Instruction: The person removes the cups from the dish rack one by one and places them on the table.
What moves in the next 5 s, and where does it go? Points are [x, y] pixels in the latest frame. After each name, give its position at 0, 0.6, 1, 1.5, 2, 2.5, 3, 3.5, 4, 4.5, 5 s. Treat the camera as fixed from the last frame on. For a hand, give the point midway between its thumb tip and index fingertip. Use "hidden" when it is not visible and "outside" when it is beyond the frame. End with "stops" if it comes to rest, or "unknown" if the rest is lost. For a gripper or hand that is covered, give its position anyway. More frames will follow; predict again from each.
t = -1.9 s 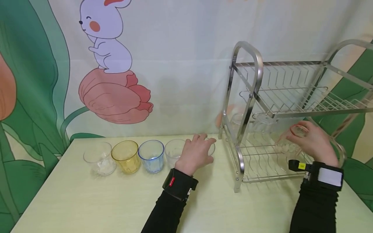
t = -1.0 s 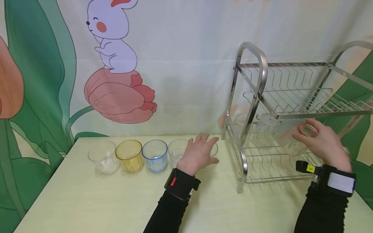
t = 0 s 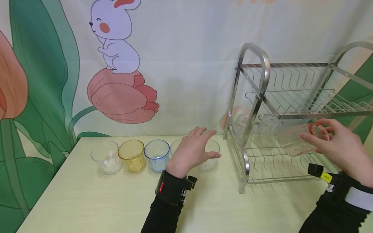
pink translucent cup: [300, 140] [296, 140] [292, 142] [282, 142] [264, 143] [257, 142] [254, 138] [248, 137] [222, 140] [203, 144] [190, 145]
left hand: [211, 141] [213, 139] [217, 137] [225, 135] [231, 139] [235, 140] [230, 133] [226, 133] [203, 136] [187, 140] [175, 142]
right hand: [291, 127] [289, 128] [288, 129] [280, 131] [263, 132] [258, 130] [256, 129] [253, 127] [259, 127] [260, 126] [253, 125]

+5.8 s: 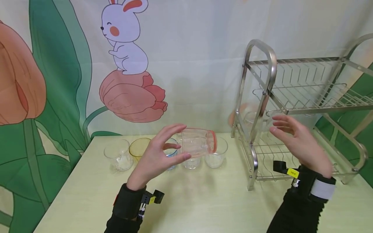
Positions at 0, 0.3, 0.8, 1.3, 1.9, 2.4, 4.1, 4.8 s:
pink translucent cup: [197, 142] [187, 145] [168, 147] [167, 150] [149, 155] [135, 167] [110, 181] [108, 183]
smooth clear glass cup: [254, 126] [254, 126] [254, 126] [254, 126] [254, 126] [254, 126] hidden [266, 125]
left hand: [184, 139] [174, 142] [163, 144] [163, 146] [149, 152] [141, 158] [124, 164] [124, 164]
right hand: [258, 122] [253, 120] [248, 118] [246, 118] [242, 116] [234, 119] unknown

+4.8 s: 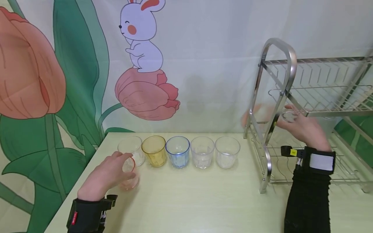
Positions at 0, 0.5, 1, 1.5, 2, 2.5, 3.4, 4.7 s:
pink translucent cup: [128, 177] [120, 171] stops
smooth clear glass cup: [282, 127] [292, 129] [310, 133] [310, 137] [305, 144] [294, 147] [261, 150] [222, 139]
left hand: [136, 160] [139, 160] [148, 155] [157, 152] [165, 150] [175, 148] [193, 145] [206, 134]
right hand: [266, 114] [280, 114] [290, 119] [295, 124] [289, 127] [281, 133] [255, 135] [224, 128]

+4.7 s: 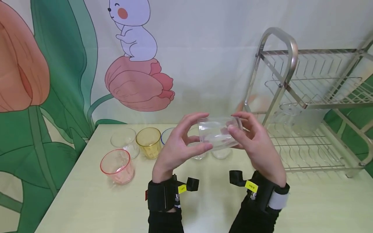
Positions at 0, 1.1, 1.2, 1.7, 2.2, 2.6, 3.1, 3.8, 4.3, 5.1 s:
smooth clear glass cup: [220, 133] [199, 142] [195, 143] [183, 150] [174, 155] [166, 160] [154, 164] [154, 168] [153, 170] [152, 171]
left hand: [204, 128] [184, 134] [182, 135] [173, 142] [170, 146] [166, 150] [159, 150] [160, 154] stops
right hand: [222, 121] [257, 122] [263, 121] [268, 116] [266, 116] [268, 114] [266, 110] stops

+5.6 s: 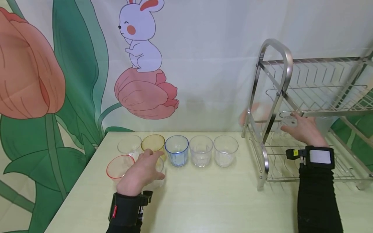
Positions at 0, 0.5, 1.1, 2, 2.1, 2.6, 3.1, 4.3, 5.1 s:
ribbed clear glass tumbler: [285, 130] [288, 132] [293, 133] [304, 142] [304, 142] [295, 144] [276, 147] [250, 142] [244, 141]
left hand: [163, 159] [164, 160] [170, 158] [177, 157] [178, 157] [189, 156] [209, 151] [228, 142] [224, 141]
right hand: [271, 118] [273, 120] [281, 119] [295, 126] [295, 127] [286, 129] [272, 131] [254, 127] [254, 123]

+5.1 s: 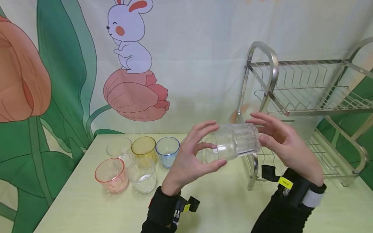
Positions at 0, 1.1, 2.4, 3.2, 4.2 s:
ribbed clear glass tumbler: [232, 142] [214, 152] [185, 169] [177, 175] [175, 177]
left hand: [213, 142] [203, 149] [183, 166] [179, 169] [179, 167]
right hand: [243, 124] [272, 123] [280, 116] [279, 110] [282, 117]

